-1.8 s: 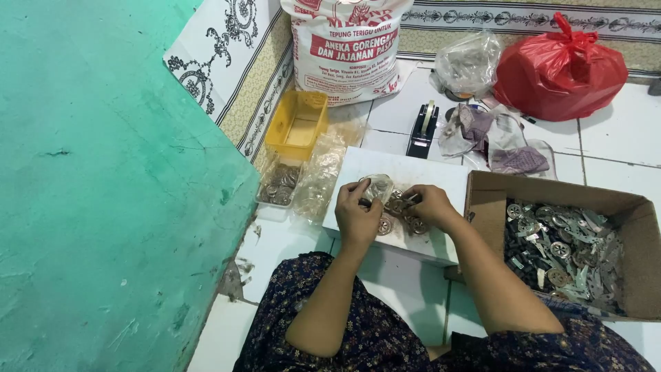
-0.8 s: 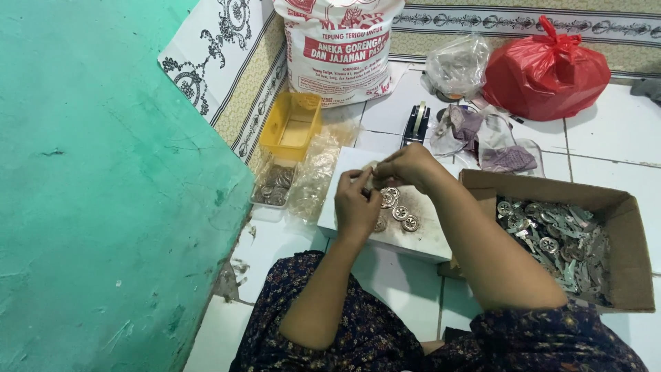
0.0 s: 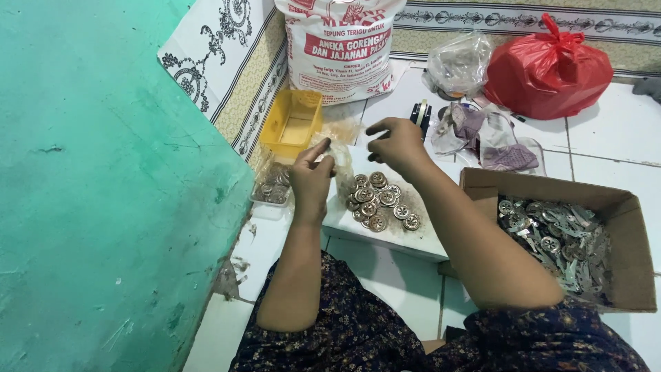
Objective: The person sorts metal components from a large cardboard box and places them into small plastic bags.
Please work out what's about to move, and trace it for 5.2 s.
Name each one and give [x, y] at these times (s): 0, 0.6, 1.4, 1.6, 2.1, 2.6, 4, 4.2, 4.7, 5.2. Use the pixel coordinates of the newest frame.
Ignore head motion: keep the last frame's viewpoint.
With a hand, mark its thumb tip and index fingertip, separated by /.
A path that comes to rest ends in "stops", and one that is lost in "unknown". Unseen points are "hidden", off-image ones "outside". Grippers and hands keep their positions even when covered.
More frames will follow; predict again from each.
small clear plastic bag: [341, 167] [355, 182] [360, 189] [360, 186] [358, 177] [364, 179] [364, 170] [351, 176] [352, 178] [383, 181]
bunch of round metal discs: [378, 203] [370, 208] [388, 210] [390, 203] [391, 194] [389, 204] [389, 205] [389, 205] [379, 203] [402, 207]
left hand: [333, 164]/[326, 138] [356, 182]/[346, 168] [358, 190]/[343, 181] [358, 185]/[349, 180] [356, 168]/[351, 167] [358, 163]/[356, 161] [367, 172]/[363, 156] [340, 169]/[335, 154] [351, 184]/[347, 165] [380, 183]/[380, 166]
right hand: [369, 150]/[367, 133] [363, 217]/[360, 186] [392, 196]/[385, 186] [395, 191]/[389, 179] [396, 166]/[397, 156] [368, 183]/[368, 174] [369, 168]/[365, 153] [383, 151]/[383, 141] [395, 200]/[384, 190] [404, 201]/[407, 190]

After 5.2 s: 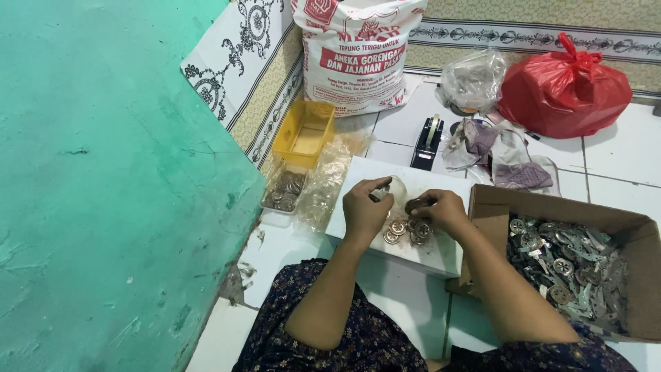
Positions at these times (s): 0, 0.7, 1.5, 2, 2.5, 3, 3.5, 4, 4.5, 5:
small clear plastic bag: [393, 195] [377, 188] [385, 189] [374, 180] [344, 190] [348, 186] [393, 199] [398, 203] [395, 197] [385, 201]
bunch of round metal discs: [411, 222] [403, 223] [399, 223] [399, 223] [399, 223] [387, 227] [401, 228] [399, 231] [429, 200] [390, 178]
left hand: [390, 198]/[390, 180] [374, 171]/[369, 160] [382, 186]/[376, 163] [377, 179]/[373, 154] [321, 171]/[324, 169] [331, 163]/[334, 163] [379, 183]/[382, 179] [385, 192]/[385, 196] [383, 188]/[377, 184] [376, 178]/[373, 178]
right hand: [413, 216]/[417, 205] [379, 175]/[392, 166] [384, 185]/[385, 176] [375, 179]/[375, 163] [386, 187]/[383, 176] [388, 214]/[377, 206] [418, 235]/[405, 221] [415, 234]/[405, 219] [430, 202]/[427, 188] [387, 186]/[384, 167]

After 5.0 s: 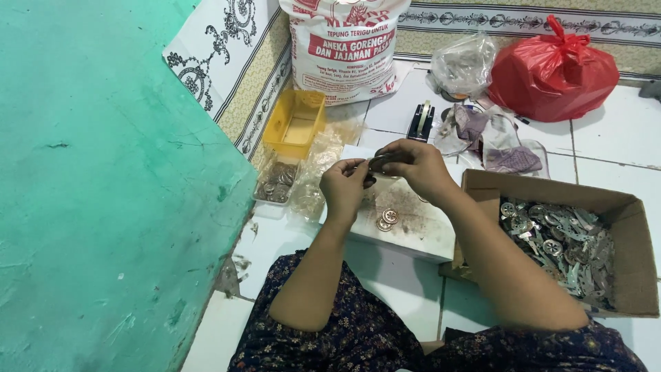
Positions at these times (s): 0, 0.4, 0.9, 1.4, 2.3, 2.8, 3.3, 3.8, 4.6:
small clear plastic bag: [378, 186] [370, 187] [358, 182] [365, 184] [368, 191] [372, 189] [395, 201] [399, 216] [392, 215]
bunch of round metal discs: [382, 163] [387, 220] [387, 220] [384, 219] hidden hidden hidden hidden hidden
left hand: [369, 164]/[365, 164] [366, 165]/[364, 161] [337, 164]/[334, 163] [348, 167]/[345, 166] [371, 172]/[368, 169] [358, 165]/[360, 154] [426, 239]/[380, 193] [405, 217]/[399, 208] [408, 167]/[403, 154]
right hand: [380, 171]/[377, 153] [379, 175]/[370, 164] [423, 205]/[413, 194] [383, 224]/[377, 213] [383, 179]/[376, 164] [381, 175]/[383, 169] [396, 171]/[393, 162] [413, 163]/[412, 159] [414, 183]/[411, 174]

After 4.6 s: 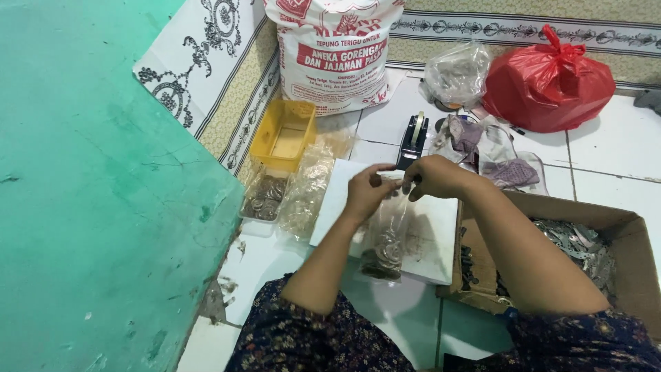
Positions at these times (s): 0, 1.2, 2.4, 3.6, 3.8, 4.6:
left hand: [403, 185]/[397, 171] [388, 184]/[381, 178] [378, 206]/[375, 185] [380, 210]/[375, 200] [397, 232]/[390, 207] [400, 235]/[387, 207]
right hand: [409, 202]/[406, 191] [402, 196]/[408, 185] [399, 207]/[402, 200] [395, 212]/[399, 209] stops

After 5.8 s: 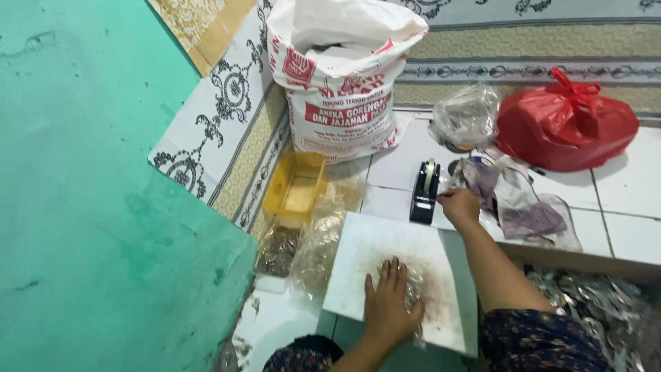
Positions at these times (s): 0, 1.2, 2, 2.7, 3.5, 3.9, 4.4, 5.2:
small clear plastic bag: [412, 296] [411, 293] [404, 307] [404, 311] [403, 301] [401, 297] [401, 281] [404, 283]
strip of clear tape: [434, 196] [426, 217] [398, 270] [399, 279] hidden hidden hidden hidden
left hand: [422, 300]/[402, 263] [422, 300]/[404, 265] [387, 274]/[376, 243] [397, 290]/[382, 245] [397, 268]/[403, 248] [407, 272]/[407, 261] [351, 282]/[369, 257] [386, 270]/[401, 272]
right hand: [438, 197]/[439, 197] [425, 214]/[439, 215] [397, 277]/[397, 279] [401, 279]/[404, 277] [418, 270]/[432, 273] [392, 321]/[421, 300] [421, 313]/[424, 291] [410, 286]/[428, 264]

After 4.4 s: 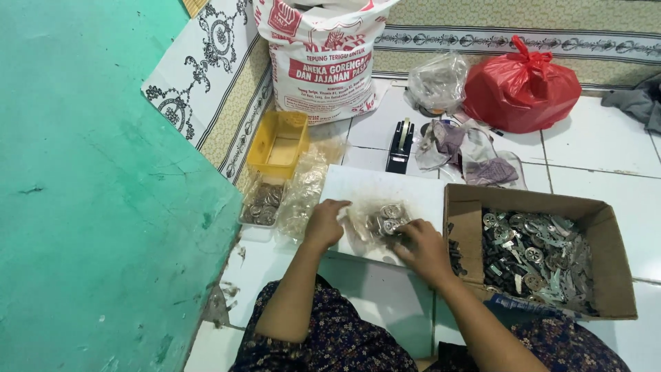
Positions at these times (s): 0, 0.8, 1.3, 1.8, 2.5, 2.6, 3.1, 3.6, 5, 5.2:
small clear plastic bag: [378, 224] [381, 222] [382, 226] [374, 226] [377, 227] [371, 226] [377, 228] [377, 229] [267, 191] [263, 187]
left hand: [334, 225]/[350, 203] [365, 214]/[378, 218] [362, 218]/[353, 209] [362, 230]/[358, 218] [367, 240]/[371, 213] [368, 245]/[368, 216] [373, 245]/[371, 211] [361, 236]/[344, 224] [252, 185]/[248, 182] [258, 190]/[254, 178]
right hand: [396, 249]/[398, 232] [386, 219]/[402, 202] [405, 220]/[409, 209] [381, 242]/[379, 222] [379, 241]/[378, 212] [372, 250]/[366, 223] [375, 252]/[378, 220] [394, 224]/[405, 219] [279, 196]/[280, 176] [275, 191]/[267, 179]

